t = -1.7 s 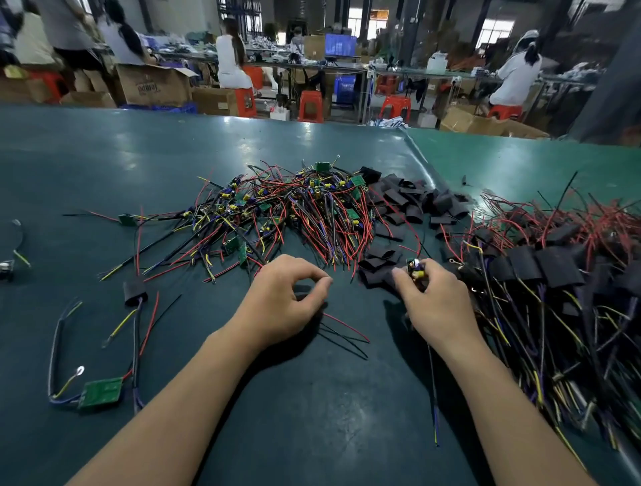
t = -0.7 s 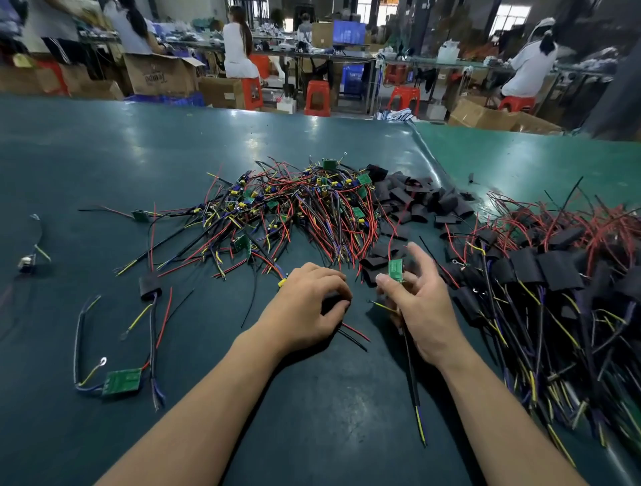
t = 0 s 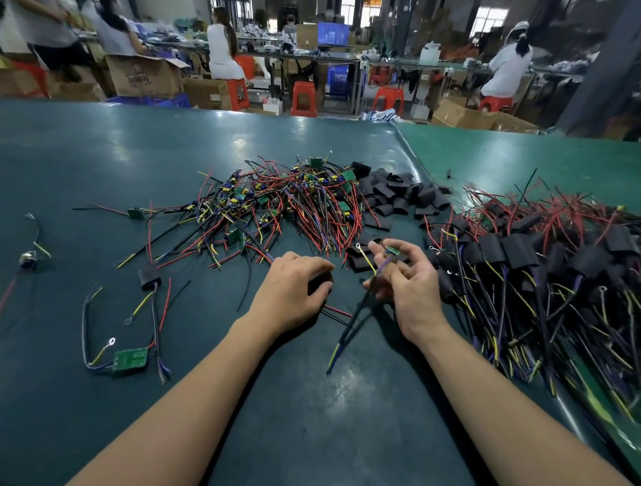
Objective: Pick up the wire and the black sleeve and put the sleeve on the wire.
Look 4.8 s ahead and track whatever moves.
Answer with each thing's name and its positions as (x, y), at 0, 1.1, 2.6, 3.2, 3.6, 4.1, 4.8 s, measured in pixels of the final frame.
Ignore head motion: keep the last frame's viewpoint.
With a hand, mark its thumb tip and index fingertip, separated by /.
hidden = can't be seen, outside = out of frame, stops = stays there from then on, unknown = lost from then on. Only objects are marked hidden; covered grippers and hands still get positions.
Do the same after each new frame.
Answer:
wire harness with green circuit board: (392, 255) (415, 252) (422, 258) stops
black heat-shrink sleeve: (319, 282) (318, 271) (318, 271) (318, 269) (314, 264) (316, 262) (324, 258)
left hand: (330, 282)/(332, 267) (327, 275)/(332, 257) (329, 276)/(329, 246) (328, 273)/(329, 244) (321, 267)/(323, 242) (322, 269)/(327, 248) (321, 265)/(326, 250)
right hand: (376, 255)/(383, 247) (395, 250)/(391, 247) (405, 255)/(409, 251) (402, 257)/(408, 253) (396, 262)/(400, 256) (393, 263)/(398, 256) (395, 260)/(404, 250)

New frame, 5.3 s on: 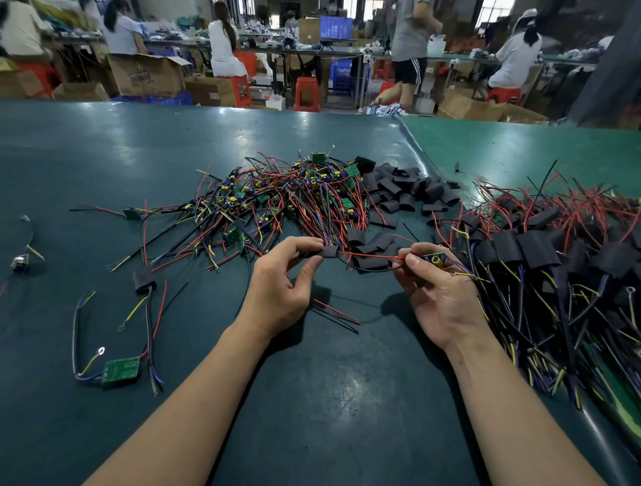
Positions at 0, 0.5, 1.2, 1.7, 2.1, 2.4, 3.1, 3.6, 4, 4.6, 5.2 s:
wire harness with green circuit board: (435, 260) (423, 258) (398, 264) (389, 263) (370, 259) (364, 264) (362, 266) (361, 267) (360, 264) (362, 265) (369, 254)
black heat-shrink sleeve: (320, 253) (345, 267) (339, 292) (332, 272) (340, 266) (341, 270) (351, 267) (353, 268) (352, 264) (357, 265) (365, 254)
left hand: (317, 258)/(321, 246) (334, 277)/(333, 270) (348, 303)/(336, 298) (346, 282)/(335, 263) (350, 278)/(339, 262) (353, 284)/(345, 266) (357, 278)/(349, 274) (353, 278)/(351, 279) (363, 288)/(351, 249) (345, 285)/(331, 260) (340, 266)/(329, 240)
right hand: (405, 261)/(414, 248) (392, 256)/(397, 252) (372, 259)/(371, 261) (373, 260)/(367, 248) (373, 269)/(379, 252) (368, 273)/(371, 257) (369, 271)/(369, 265) (362, 269)/(366, 265) (372, 261)/(371, 265) (375, 256)/(371, 262) (371, 256)/(363, 268)

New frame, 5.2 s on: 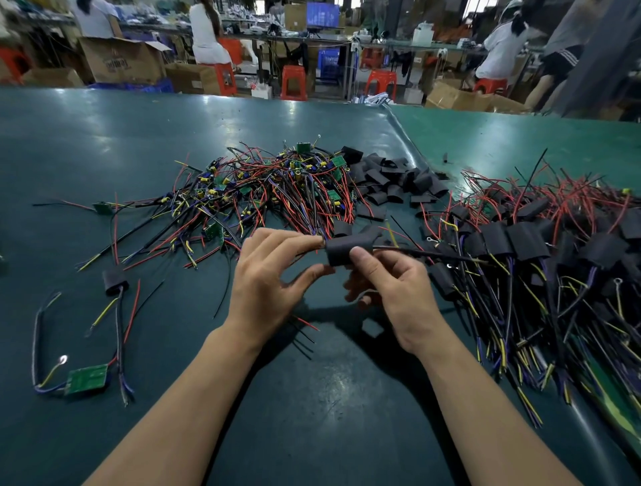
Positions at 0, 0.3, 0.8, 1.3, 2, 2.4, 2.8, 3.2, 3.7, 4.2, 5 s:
wire harness with green circuit board: (353, 250) (472, 240) (451, 248) stops
black heat-shrink sleeve: (349, 250) (472, 235) (450, 245) stops
wire harness with green circuit board: hidden hidden (240, 268) (322, 264) (372, 243) (386, 235) (394, 233) (437, 231) (410, 226) (392, 254) (392, 249)
black heat-shrink sleeve: hidden (358, 257) (358, 257) (358, 257) (358, 257) (358, 257) (358, 257) (358, 257) (358, 257) (342, 279) (314, 291)
wire harness with green circuit board: hidden hidden hidden hidden (326, 272) (333, 270) (341, 261) (251, 252) (251, 269) (244, 266) (244, 266)
left hand: (324, 262)/(312, 234) (309, 247)/(302, 239) (253, 257)/(240, 244) (316, 254)/(312, 239) (323, 261)/(321, 244) (291, 240)/(275, 238) (345, 269)/(334, 253) (248, 257)/(263, 250) (243, 256)/(268, 245) (325, 277)/(322, 271) (319, 296)/(326, 290)
right hand: (356, 251)/(348, 264) (461, 246)/(438, 243) (384, 247)/(372, 266) (330, 280)/(343, 225) (384, 234)/(373, 245) (399, 226)/(389, 238) (407, 224)/(392, 236) (447, 222)/(422, 221) (398, 246)/(405, 218) (374, 240)/(369, 239) (377, 248)/(370, 231)

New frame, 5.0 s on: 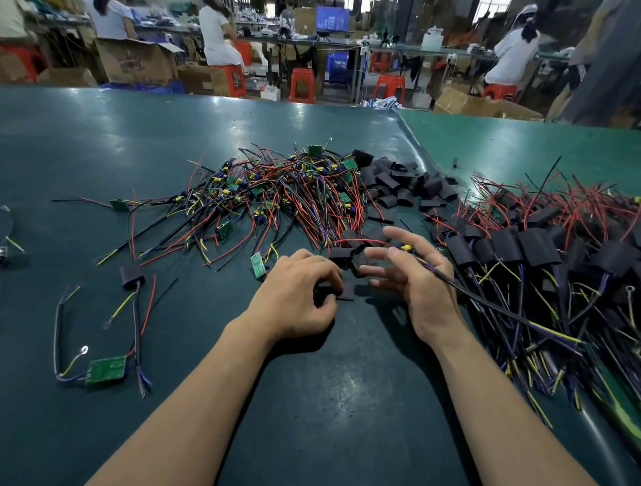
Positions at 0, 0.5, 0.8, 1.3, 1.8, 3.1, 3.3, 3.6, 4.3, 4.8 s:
wire harness with green circuit board: (407, 251) (428, 247) (425, 250) (440, 246) (437, 246) (424, 255) (418, 258) (415, 261) (365, 262) (362, 267)
black heat-shrink sleeve: (325, 291) (317, 260) (314, 253) (309, 250) (310, 251) (312, 252) (311, 252) (312, 251) (339, 270) (345, 273)
left hand: (330, 296)/(338, 290) (323, 269)/(319, 249) (319, 260)/(311, 241) (316, 259)/(307, 231) (316, 259)/(307, 231) (319, 263)/(310, 234) (318, 262)/(309, 233) (317, 261)/(308, 233) (338, 282)/(342, 259) (345, 287)/(349, 267)
right hand: (389, 250)/(382, 233) (414, 236)/(411, 233) (412, 239)/(409, 238) (432, 234)/(425, 234) (429, 235)/(422, 233) (415, 246)/(408, 247) (409, 250)/(401, 254) (406, 253)/(396, 257) (374, 256)/(361, 256) (363, 258)/(375, 267)

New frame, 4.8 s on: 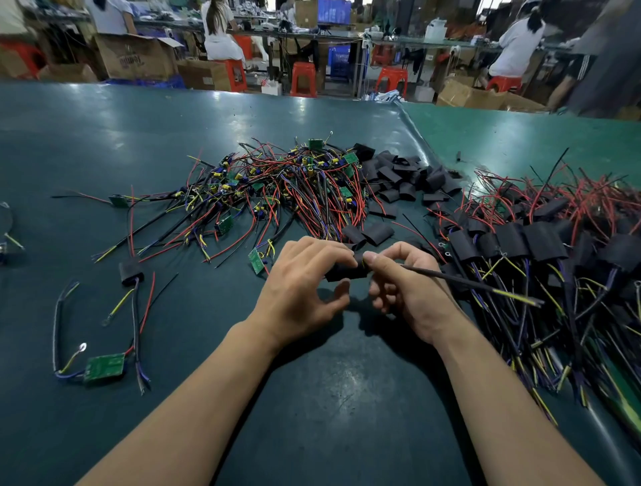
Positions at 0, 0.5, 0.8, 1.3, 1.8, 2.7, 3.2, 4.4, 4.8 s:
wire harness with green circuit board: (363, 262) (354, 255) (350, 255) (455, 208) (460, 243) hidden hidden hidden hidden
black heat-shrink sleeve: (346, 269) (335, 260) (339, 262) (453, 205) (458, 241) hidden hidden hidden hidden
wire harness with green circuit board: (256, 262) (256, 262) (256, 262) (262, 256) (266, 250) (427, 233) (423, 235) (406, 236) (430, 227)
black heat-shrink sleeve: (341, 252) (341, 252) (341, 252) (341, 252) (341, 252) (344, 254) (344, 259) (343, 273) (331, 268)
left hand: (345, 282)/(349, 262) (337, 271)/(338, 249) (340, 276)/(342, 255) (314, 250)/(319, 232) (273, 243)/(262, 232) (344, 280)/(349, 247) (345, 279)/(344, 271) (360, 281)/(347, 259) (343, 270)/(339, 263)
right hand: (363, 253)/(375, 262) (367, 257)/(359, 252) (361, 261)/(359, 254) (447, 220)/(446, 217) (411, 237)/(402, 232) (429, 227)/(420, 210) (427, 230)/(423, 230) (406, 236)/(409, 228) (417, 228)/(427, 214)

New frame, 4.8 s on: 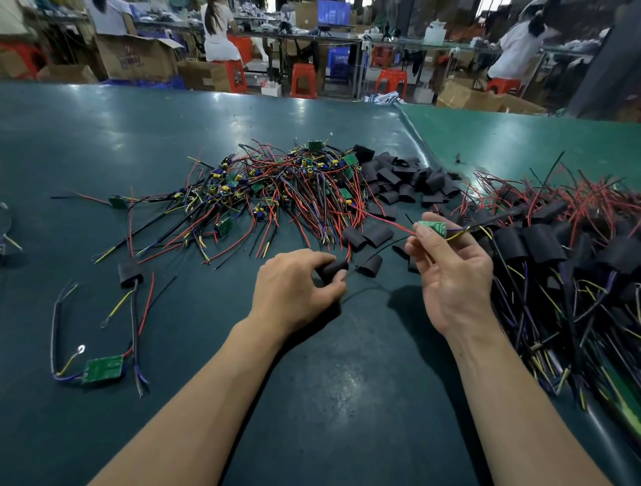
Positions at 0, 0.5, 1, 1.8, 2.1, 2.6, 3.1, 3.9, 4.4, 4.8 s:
wire harness with green circuit board: (431, 229) (428, 246) (443, 243) (397, 238) (372, 250) (368, 264) (364, 259) stops
black heat-shrink sleeve: (332, 270) (324, 252) (324, 255) (333, 270) (339, 278) (337, 278) (350, 264) (346, 260) (346, 261) (348, 267)
left hand: (343, 272)/(339, 265) (333, 252)/(330, 244) (331, 258)/(332, 243) (343, 276)/(345, 260) (350, 285)/(352, 270) (346, 282)/(350, 257) (350, 277)/(355, 243) (341, 270)/(352, 243) (347, 271)/(355, 248) (350, 276)/(355, 249)
right hand: (418, 230)/(427, 216) (400, 246)/(417, 236) (412, 240)/(430, 227) (377, 238)/(370, 247) (383, 244)/(362, 243) (370, 254)/(375, 247) (370, 260)/(378, 242) (366, 263)/(375, 251) (368, 261)/(372, 250) (362, 267)/(370, 254)

